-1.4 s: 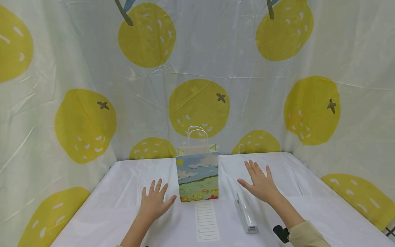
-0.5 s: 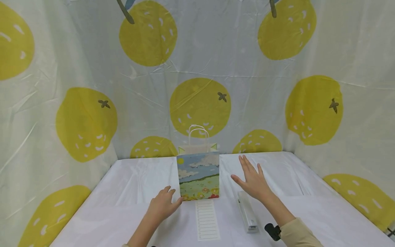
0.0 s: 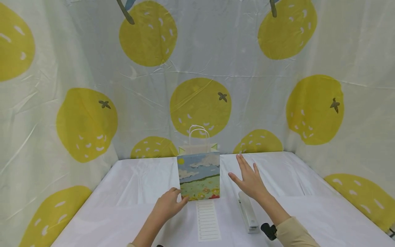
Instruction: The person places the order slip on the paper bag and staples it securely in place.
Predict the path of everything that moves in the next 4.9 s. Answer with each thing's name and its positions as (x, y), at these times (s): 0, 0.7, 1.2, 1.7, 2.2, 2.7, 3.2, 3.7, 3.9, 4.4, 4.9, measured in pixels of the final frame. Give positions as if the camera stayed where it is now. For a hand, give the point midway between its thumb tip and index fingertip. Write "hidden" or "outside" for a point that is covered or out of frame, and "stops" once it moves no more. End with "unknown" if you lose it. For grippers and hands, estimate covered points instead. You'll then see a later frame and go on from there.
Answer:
left hand: (189, 197) (200, 202) (204, 206) (207, 207) (208, 209) (208, 212) stops

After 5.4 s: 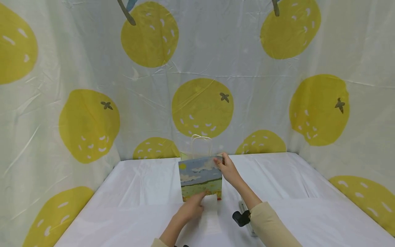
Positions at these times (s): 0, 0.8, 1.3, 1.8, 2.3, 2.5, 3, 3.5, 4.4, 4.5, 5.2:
landscape-print paper bag: (201, 178) (201, 178) (202, 179) (202, 180) (202, 179) (203, 184) (204, 187) stops
white order slip: (209, 214) (206, 199) (206, 194) (207, 188) (204, 181) stops
left hand: (209, 202) (207, 190) (206, 188) (205, 181) (204, 170) (203, 169) (204, 168) (201, 166) (202, 166) (202, 166) (200, 163)

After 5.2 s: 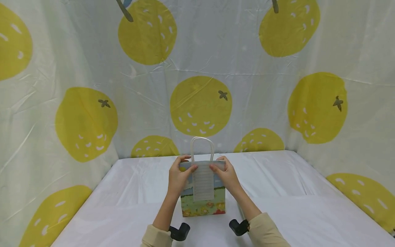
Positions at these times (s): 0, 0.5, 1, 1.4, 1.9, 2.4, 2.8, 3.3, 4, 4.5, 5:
white stapler: (246, 212) (246, 212) (246, 212) (246, 212) (246, 212) (246, 212) (246, 212) (246, 212) (249, 213) (251, 213) (248, 201)
right hand: (217, 166) (217, 166) (217, 167) (217, 166) (226, 165) (243, 174) (257, 181) (260, 198) (255, 211) (254, 209) (255, 194)

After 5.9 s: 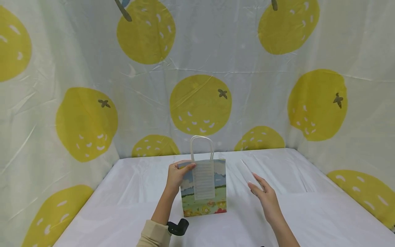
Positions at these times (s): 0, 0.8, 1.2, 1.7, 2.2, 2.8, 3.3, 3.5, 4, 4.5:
white stapler: (251, 178) (249, 173) (248, 167) (246, 162) (243, 152) (235, 145) (227, 142) (224, 141) (216, 142) (211, 143)
right hand: (255, 178) (258, 168) (264, 163) (258, 154) (246, 144) (235, 139) (227, 138) (227, 137) (220, 138) (216, 140)

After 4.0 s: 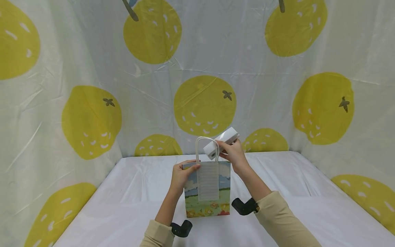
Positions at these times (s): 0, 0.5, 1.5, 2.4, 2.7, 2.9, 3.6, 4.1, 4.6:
white stapler: (221, 143) (216, 144) (211, 148) (209, 150) stops
left hand: (204, 164) (204, 164) (204, 164) (205, 164) (206, 165) (206, 165) (213, 169) stops
right hand: (225, 139) (221, 141) (214, 147) (212, 148) (212, 147) (212, 148) (213, 148) (214, 148) (214, 153)

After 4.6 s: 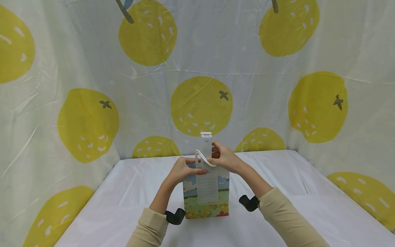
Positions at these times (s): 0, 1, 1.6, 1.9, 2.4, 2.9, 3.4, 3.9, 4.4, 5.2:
white stapler: (206, 152) (206, 152) (207, 152) (208, 151) (207, 151) (208, 152) (212, 153) (216, 151) (217, 152) (225, 147)
left hand: (209, 168) (211, 169) (212, 169) (212, 172) (211, 170) (212, 169) (213, 168) (205, 168) (201, 173) (200, 174)
right hand: (210, 153) (210, 162) (209, 151) (211, 146) (209, 145) (210, 151) (214, 145) (219, 143) (221, 142) (232, 138)

